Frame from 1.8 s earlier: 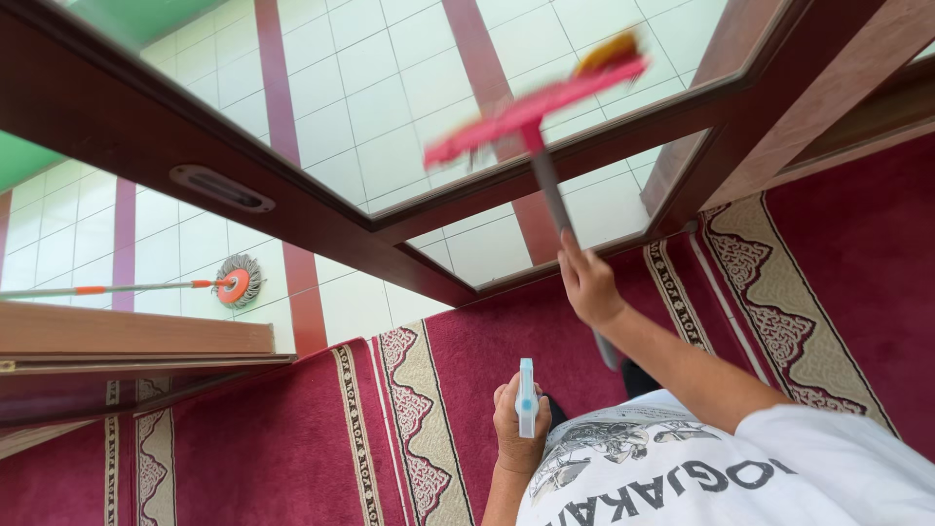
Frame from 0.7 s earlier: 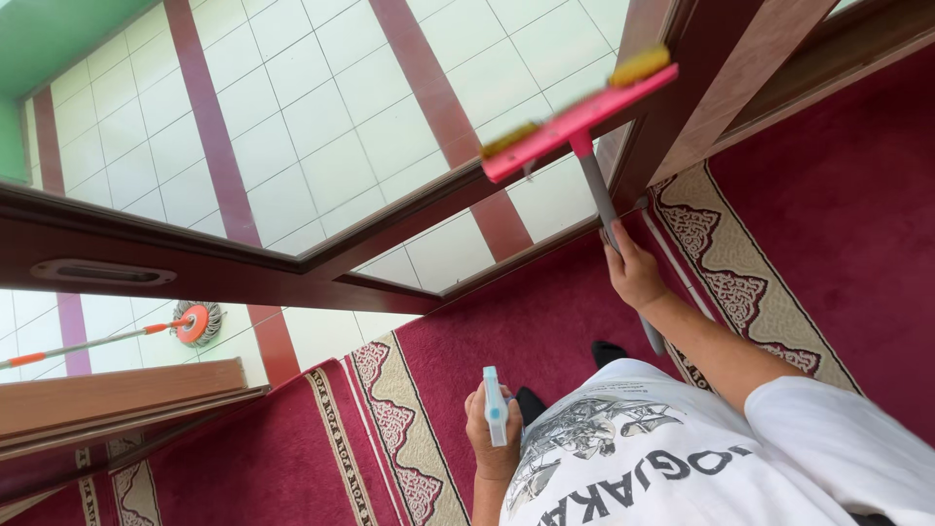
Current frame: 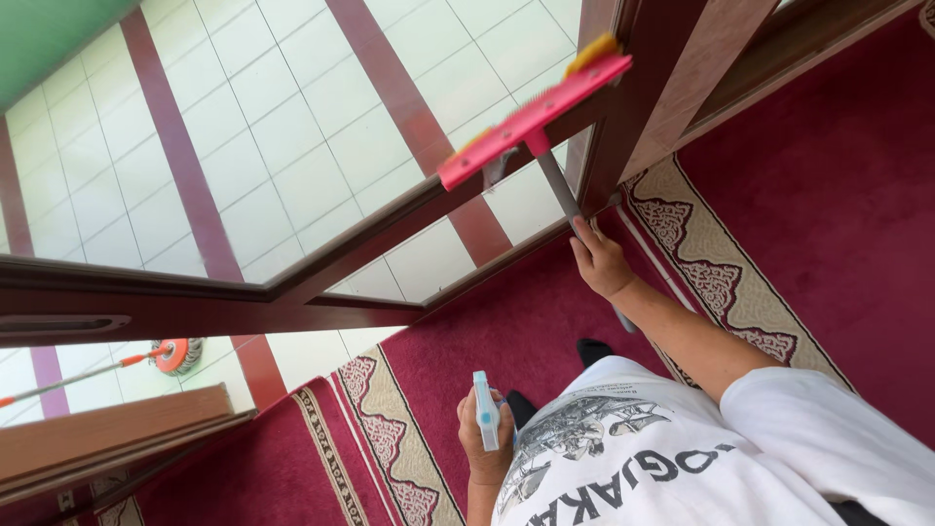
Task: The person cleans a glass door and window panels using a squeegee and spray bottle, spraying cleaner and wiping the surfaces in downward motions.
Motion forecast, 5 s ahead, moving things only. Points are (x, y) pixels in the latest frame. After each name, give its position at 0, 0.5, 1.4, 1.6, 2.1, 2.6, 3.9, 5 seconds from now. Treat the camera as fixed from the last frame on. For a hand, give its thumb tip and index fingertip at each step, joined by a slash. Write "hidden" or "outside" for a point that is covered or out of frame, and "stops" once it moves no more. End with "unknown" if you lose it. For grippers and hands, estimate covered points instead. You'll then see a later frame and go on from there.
pink squeegee with grey handle: (549, 167) (536, 25) (539, 13) (514, 166) outside (466, 103) (499, 193) (105, 465)
blue spray bottle with white trigger: (488, 413) (489, 416) (488, 407) (489, 400) (503, 386) (505, 390) (525, 521) outside
left hand: (507, 403)/(484, 384) (508, 406)/(486, 386) (506, 400)/(483, 377) (508, 393)/(484, 370) (520, 379)/(496, 356) (522, 384)/(496, 361) (529, 496)/(500, 500) outside
right hand: (573, 243)/(578, 216) (529, 130)/(547, 91) (527, 142)/(544, 103) (529, 253)/(541, 220) (471, 51)/outside (492, 204)/(496, 166) (506, 98)/(509, 120) (203, 475)/(171, 474)

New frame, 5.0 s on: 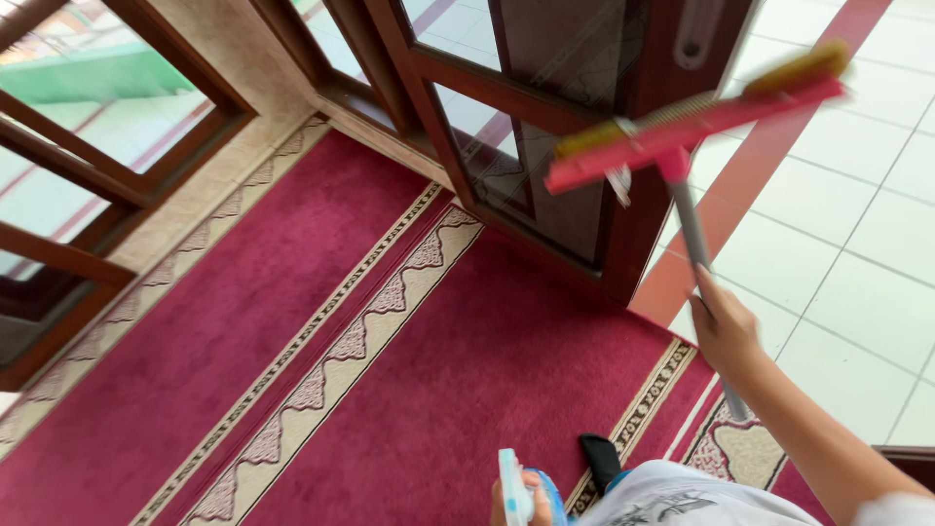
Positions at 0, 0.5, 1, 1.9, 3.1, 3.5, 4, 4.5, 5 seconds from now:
pink squeegee with grey handle: (684, 205) outside (581, 58) (568, 146) outside (511, 45) outside outside (465, 46)
blue spray bottle with white trigger: (519, 495) (413, 372) (399, 258) outside (399, 186) (398, 193) (391, 191) (385, 192) (383, 193)
left hand: (538, 486)/(518, 471) (456, 367)/(448, 357) (430, 256)/(428, 250) outside (408, 193)/(416, 175) (403, 201)/(413, 181) (394, 199)/(407, 181) (388, 199)/(402, 183) (388, 201)/(395, 182)
right hand: (692, 300)/(700, 271) (576, 53)/(576, 14) (554, 134)/(564, 109) (509, 195)/(529, 185) outside (473, 103)/(487, 82) (468, 33)/(480, 6) outside (438, 101)/(451, 84)

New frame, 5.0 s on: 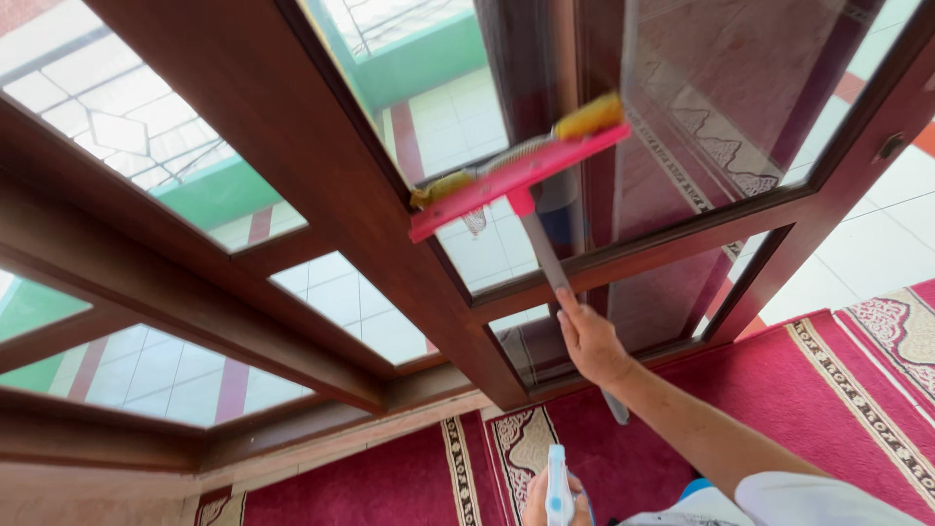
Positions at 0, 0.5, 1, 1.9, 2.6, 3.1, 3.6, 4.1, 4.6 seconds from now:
pink squeegee with grey handle: (533, 229) (600, 22) (648, 130) (795, 66) (715, 189) (722, 188) (762, 74) (666, 248) (573, 133)
blue spray bottle with white trigger: (560, 494) (570, 489) (590, 498) (606, 472) (615, 482) (621, 484) (643, 481) (586, 497) (520, 507)
left hand: (577, 496)/(556, 461) (588, 495)/(565, 452) (598, 490)/(589, 458) (625, 471)/(614, 439) (635, 483)/(616, 446) (640, 485)/(619, 448) (655, 480)/(638, 441) (600, 487)/(588, 463) (538, 505)/(525, 470)
right hand: (557, 313)/(556, 281) (590, 104)/(604, 54) (647, 229)/(664, 195) (767, 155)/(805, 103) (703, 272)/(719, 241) (711, 263)/(727, 233) (733, 168)/(776, 116) (669, 320)/(680, 294) (566, 221)/(579, 193)

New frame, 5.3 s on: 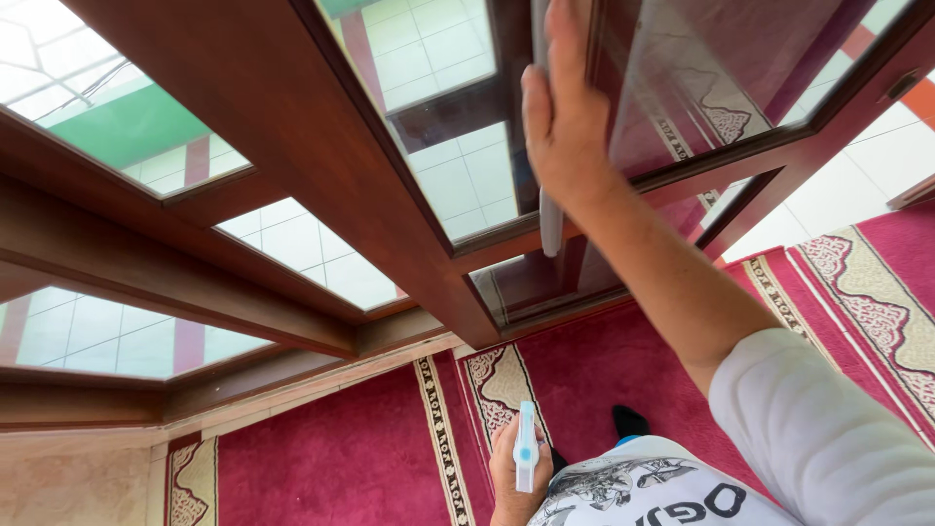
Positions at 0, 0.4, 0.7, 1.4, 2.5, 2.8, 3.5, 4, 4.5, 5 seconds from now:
pink squeegee with grey handle: (542, 37) (540, 235) (536, 67) (570, 152) (608, 176) (581, 169) outside (709, 22) (679, 189) outside
blue spray bottle with white trigger: (526, 450) (512, 464) (516, 457) (513, 459) (531, 441) (524, 446) (536, 432) (548, 427) (537, 426) (544, 422)
left hand: (542, 448)/(529, 413) (530, 461)/(516, 430) (535, 453)/(519, 421) (528, 457)/(514, 423) (549, 438)/(534, 406) (542, 440)/(522, 409) (553, 429)/(539, 400) (566, 424)/(557, 402) (556, 423)/(533, 392) (562, 420)/(545, 390)
right hand: (538, 76)/(565, 22) (551, 309)/(556, 283) (530, 144)/(547, 102) (569, 241)/(579, 203) outside (584, 244)/(591, 219) (649, 118)/(680, 71) (675, 140)/(709, 100) (666, 259)/(680, 229) (807, 14)/outside

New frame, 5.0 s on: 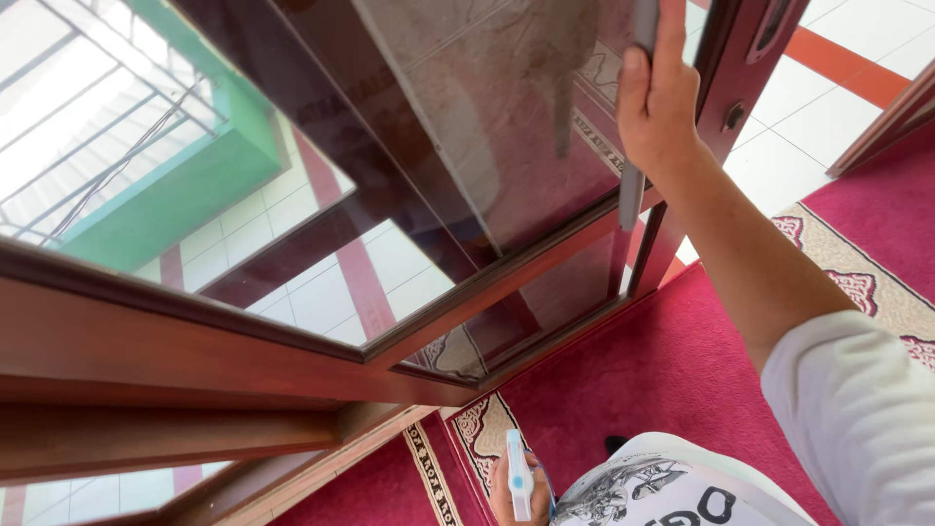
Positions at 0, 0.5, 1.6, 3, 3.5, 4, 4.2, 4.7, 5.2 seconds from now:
pink squeegee with grey handle: (643, 26) (635, 239) (661, 45) (469, 180) (485, 315) (450, 210) (493, 287) (681, 132) (630, 240)
blue spray bottle with white trigger: (520, 479) (506, 498) (497, 483) (479, 519) outside outside (484, 525) (552, 411) (568, 373)
left hand: (538, 473)/(517, 445) (524, 488)/(502, 473) (515, 483)/(495, 456) (497, 512)/(480, 485) outside/(471, 499) (492, 521)/(475, 490) (503, 519)/(483, 488) (565, 396)/(551, 384) (584, 358)/(563, 341)
right hand: (639, 66)/(677, 9) (641, 314)/(650, 282) (620, 147)/(656, 95) (469, 290)/(480, 245) (500, 384)/(501, 358) (464, 280)/(465, 255) (516, 353)/(515, 330) (658, 207)/(676, 170) (645, 304)/(648, 277)

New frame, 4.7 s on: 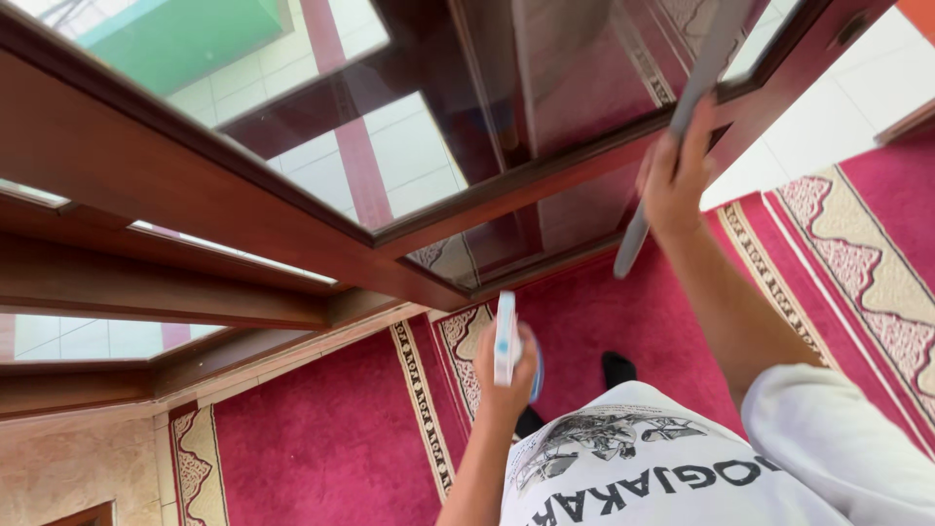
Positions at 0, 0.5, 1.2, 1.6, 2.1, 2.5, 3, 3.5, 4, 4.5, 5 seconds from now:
pink squeegee with grey handle: (711, 58) (626, 182) (541, 203) (478, 23) (487, 118) (478, 191) (389, 112) (469, 213) (478, 227) (590, 40) (654, 170)
blue spray bottle with white trigger: (510, 348) (531, 314) (474, 451) (451, 460) (425, 452) (407, 470) (402, 468) (414, 463) (423, 453) (465, 431) (484, 429)
left hand: (526, 335)/(513, 322) (550, 301)/(532, 280) (494, 437)/(479, 425) (472, 450)/(451, 432) (442, 443)/(429, 427) (428, 461)/(410, 442) (422, 456)/(409, 442) (430, 453)/(421, 437) (443, 444)/(430, 429) (485, 419)/(473, 406) (503, 415)/(490, 402)
right hand: (665, 148)/(694, 106) (628, 253)/(636, 225) (575, 272)/(573, 248) (479, 110)/(492, 62) (493, 212)/(503, 178) (474, 267)/(484, 240) (402, 204)/(407, 176) (482, 295)/(482, 271) (507, 296)/(504, 271) (564, 127)/(589, 83) (659, 249)/(672, 220)

